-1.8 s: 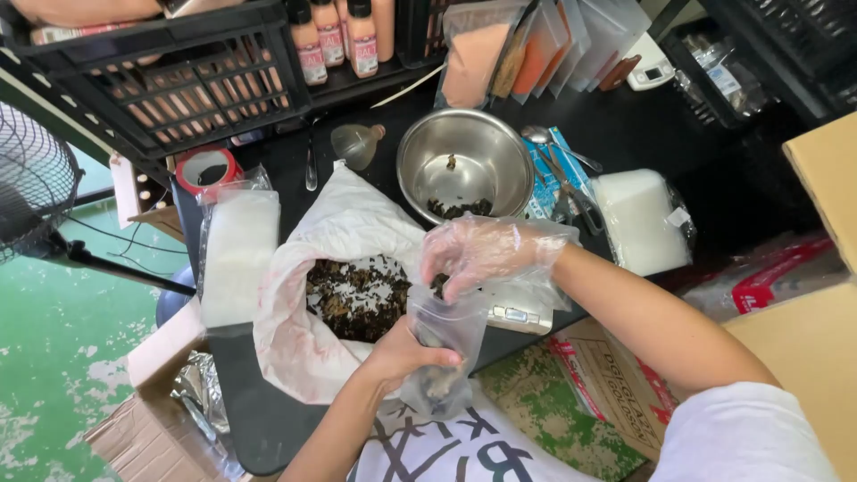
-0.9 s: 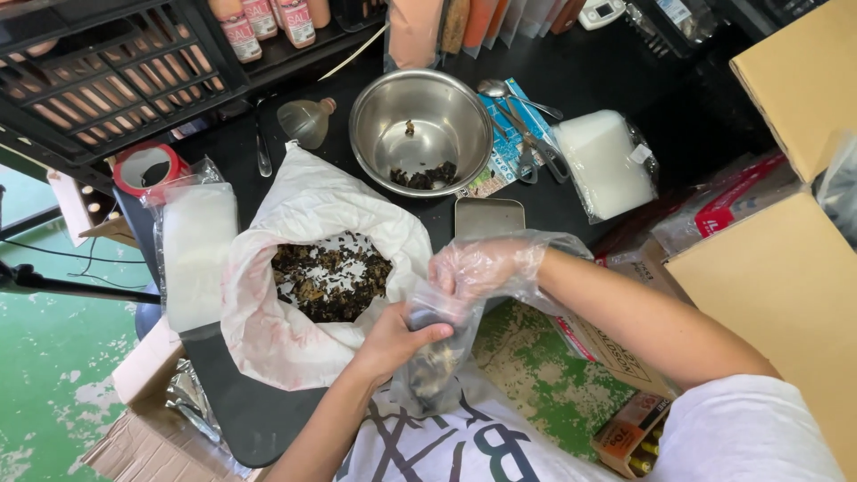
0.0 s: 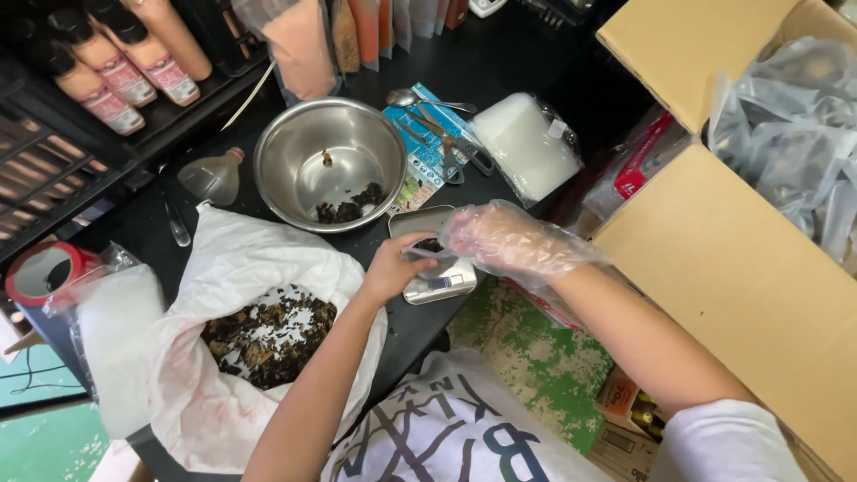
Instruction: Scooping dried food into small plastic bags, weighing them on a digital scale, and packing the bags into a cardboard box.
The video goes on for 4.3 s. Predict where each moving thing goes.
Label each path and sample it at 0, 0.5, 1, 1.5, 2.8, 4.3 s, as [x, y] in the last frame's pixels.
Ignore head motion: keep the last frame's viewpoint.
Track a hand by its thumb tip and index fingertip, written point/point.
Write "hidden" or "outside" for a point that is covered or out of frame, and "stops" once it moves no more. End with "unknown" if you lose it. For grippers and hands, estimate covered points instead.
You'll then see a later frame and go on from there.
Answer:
clear zip pouch of dried food: [434, 254] [444, 237] [436, 234] [421, 243] stops
left hand: [439, 265]/[439, 235] [426, 254]/[407, 203] [423, 256]/[404, 208] [372, 267]/[379, 266] [281, 358]/[278, 349] [259, 347]/[258, 323]
right hand: [463, 248]/[455, 244] [492, 212]/[484, 206] [468, 227]/[462, 219] [419, 236]/[408, 226] [285, 329]/[276, 324] [242, 330]/[256, 318]

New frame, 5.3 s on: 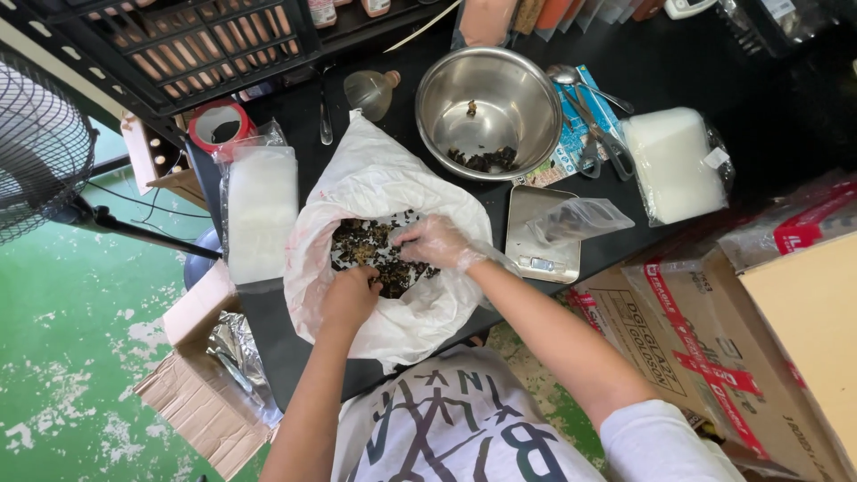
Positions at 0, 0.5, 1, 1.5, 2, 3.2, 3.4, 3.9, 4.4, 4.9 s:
clear zip pouch of dried food: [576, 222] [576, 222] [579, 183] [385, 255] [389, 268] [578, 222] [583, 217] [575, 218] stops
left hand: [375, 286]/[376, 275] [510, 209]/[518, 206] [558, 187]/[558, 187] [380, 268]/[382, 266] [391, 274]/[397, 269] [566, 225]/[566, 220] [565, 227]/[589, 210] [527, 235]/[546, 188] [472, 235]/[469, 234] [404, 269]/[411, 263]
right hand: [400, 255]/[391, 245] [429, 232]/[434, 216] [463, 224]/[465, 207] [426, 207]/[423, 189] [400, 254]/[373, 248] [667, 248]/[680, 229] [686, 258]/[698, 241] [683, 239]/[695, 222] [661, 230]/[676, 213] [646, 236]/[658, 217]

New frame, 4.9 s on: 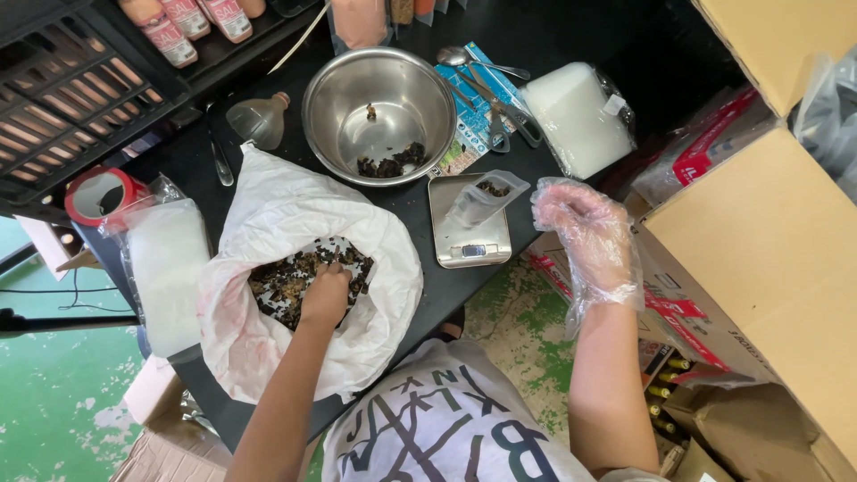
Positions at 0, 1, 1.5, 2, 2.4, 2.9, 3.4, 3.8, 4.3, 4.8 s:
left hand: [339, 289]/[346, 280] [493, 179]/[498, 171] [495, 181]/[496, 181] [414, 243]/[408, 250] [349, 286]/[349, 280] [356, 287]/[360, 276] [350, 263]/[345, 256] [488, 186]/[491, 169] [490, 191]/[490, 184] [359, 294]/[365, 262]
right hand: [534, 210]/[540, 188] [598, 223]/[605, 204] [600, 229]/[606, 212] [579, 238]/[584, 220] [546, 234]/[550, 214] [547, 235]/[550, 216] [537, 226]/[539, 209] [557, 222]/[560, 203] [572, 226]/[578, 208] [537, 228]/[539, 209]

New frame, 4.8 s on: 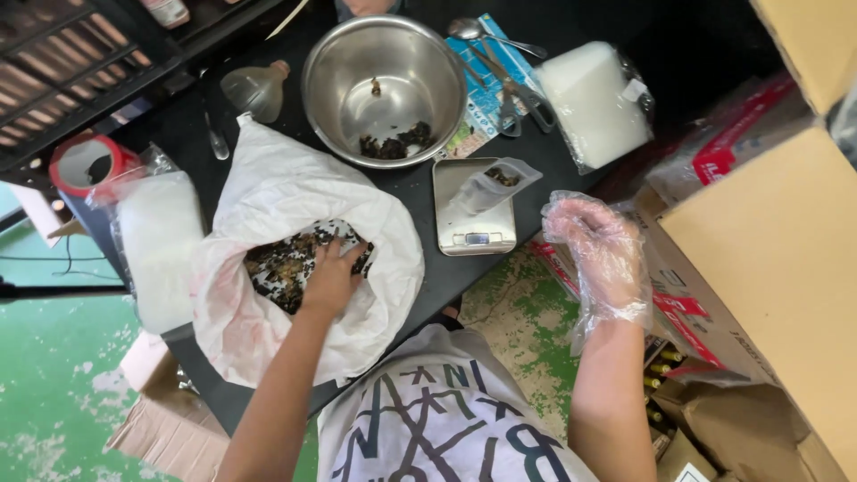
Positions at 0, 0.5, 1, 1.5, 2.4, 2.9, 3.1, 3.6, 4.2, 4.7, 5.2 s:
clear zip pouch of dried food: [491, 186] [491, 186] [491, 186] [491, 186] [491, 186] [491, 186] [488, 192] [442, 227] [462, 223] [500, 181] [500, 181]
left hand: [359, 277]/[366, 245] [332, 255]/[332, 251] [336, 256]/[332, 253] [525, 166]/[524, 167] [354, 289]/[353, 262] [337, 273]/[341, 270] [330, 278]/[340, 271] [419, 281]/[392, 239] [421, 293]/[389, 247] [337, 257]/[342, 245] [344, 271]/[351, 256]
right hand: [550, 224]/[554, 204] [532, 228]/[540, 210] [546, 227]/[555, 207] [580, 231]/[593, 211] [538, 248]/[547, 229] [514, 218]/[533, 184] [495, 205]/[505, 195] [477, 231]/[480, 232] [492, 222]/[496, 225] [534, 196]/[543, 173] [561, 214]/[574, 185]

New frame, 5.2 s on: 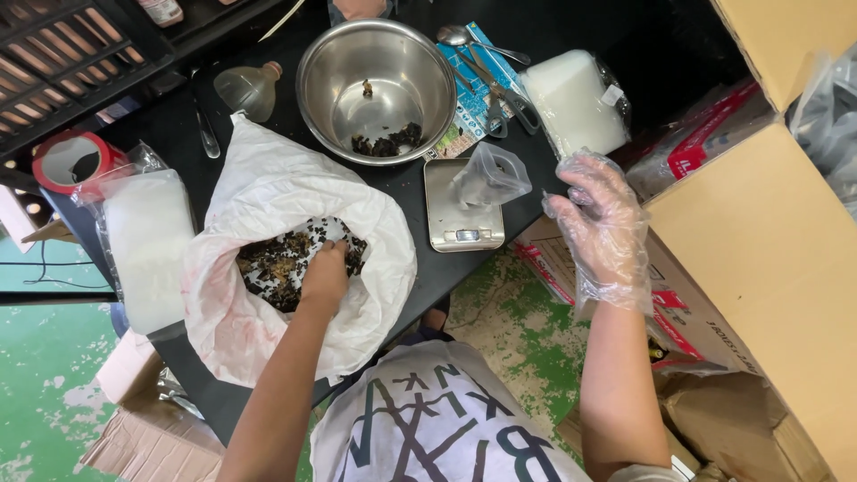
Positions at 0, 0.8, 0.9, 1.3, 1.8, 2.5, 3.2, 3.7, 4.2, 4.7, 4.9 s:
left hand: [336, 269]/[343, 254] [348, 264]/[346, 240] [343, 241]/[313, 221] [340, 286]/[355, 260] [337, 261]/[337, 251] [496, 163]/[508, 159] [478, 184]/[468, 187] [339, 278]/[346, 264] [370, 230]/[371, 217] [410, 228]/[418, 220] [325, 271]/[328, 265]
right hand: [551, 200]/[562, 173] [539, 196]/[548, 174] [542, 199]/[552, 177] [531, 205]/[540, 184] [535, 211]/[541, 192] [585, 211]/[593, 195] [590, 214]/[596, 200] [526, 192]/[544, 159] [543, 185]/[555, 157] [503, 187]/[507, 158] [494, 175]/[495, 175]

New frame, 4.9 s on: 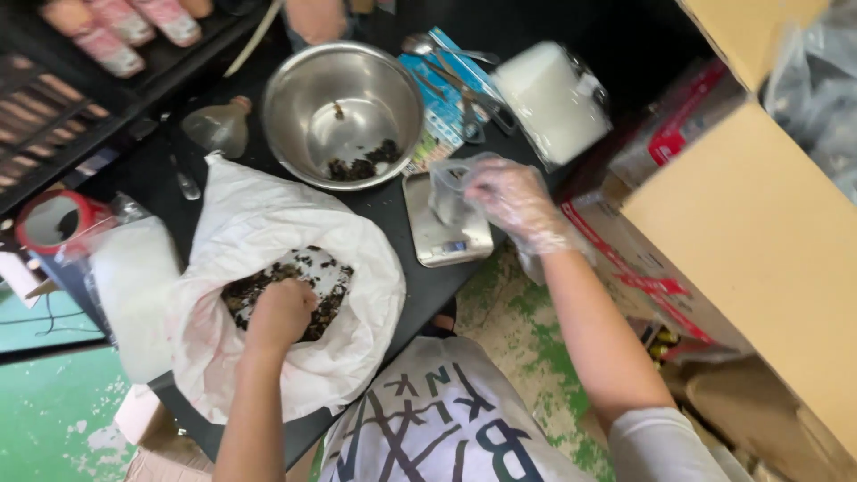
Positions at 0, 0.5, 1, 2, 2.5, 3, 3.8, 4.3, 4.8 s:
clear zip pouch of dried food: [457, 187] [402, 329] [399, 347] [409, 358] [406, 350] [397, 353] [512, 161] [519, 157] [519, 157]
left hand: [311, 304]/[314, 298] [406, 311]/[404, 304] [407, 318]/[394, 341] [415, 323]/[383, 354] [407, 316]/[395, 349] [402, 302]/[383, 347] [423, 278]/[431, 260] [298, 300]/[296, 287] [195, 343]/[175, 311]
right hand: [461, 195]/[463, 194] [388, 271]/[385, 284] [409, 336]/[380, 334] [377, 313]/[394, 318] [402, 316]/[403, 322] [423, 313]/[432, 321] [539, 167]/[547, 171] [450, 221]/[463, 209] [228, 398]/[224, 366]

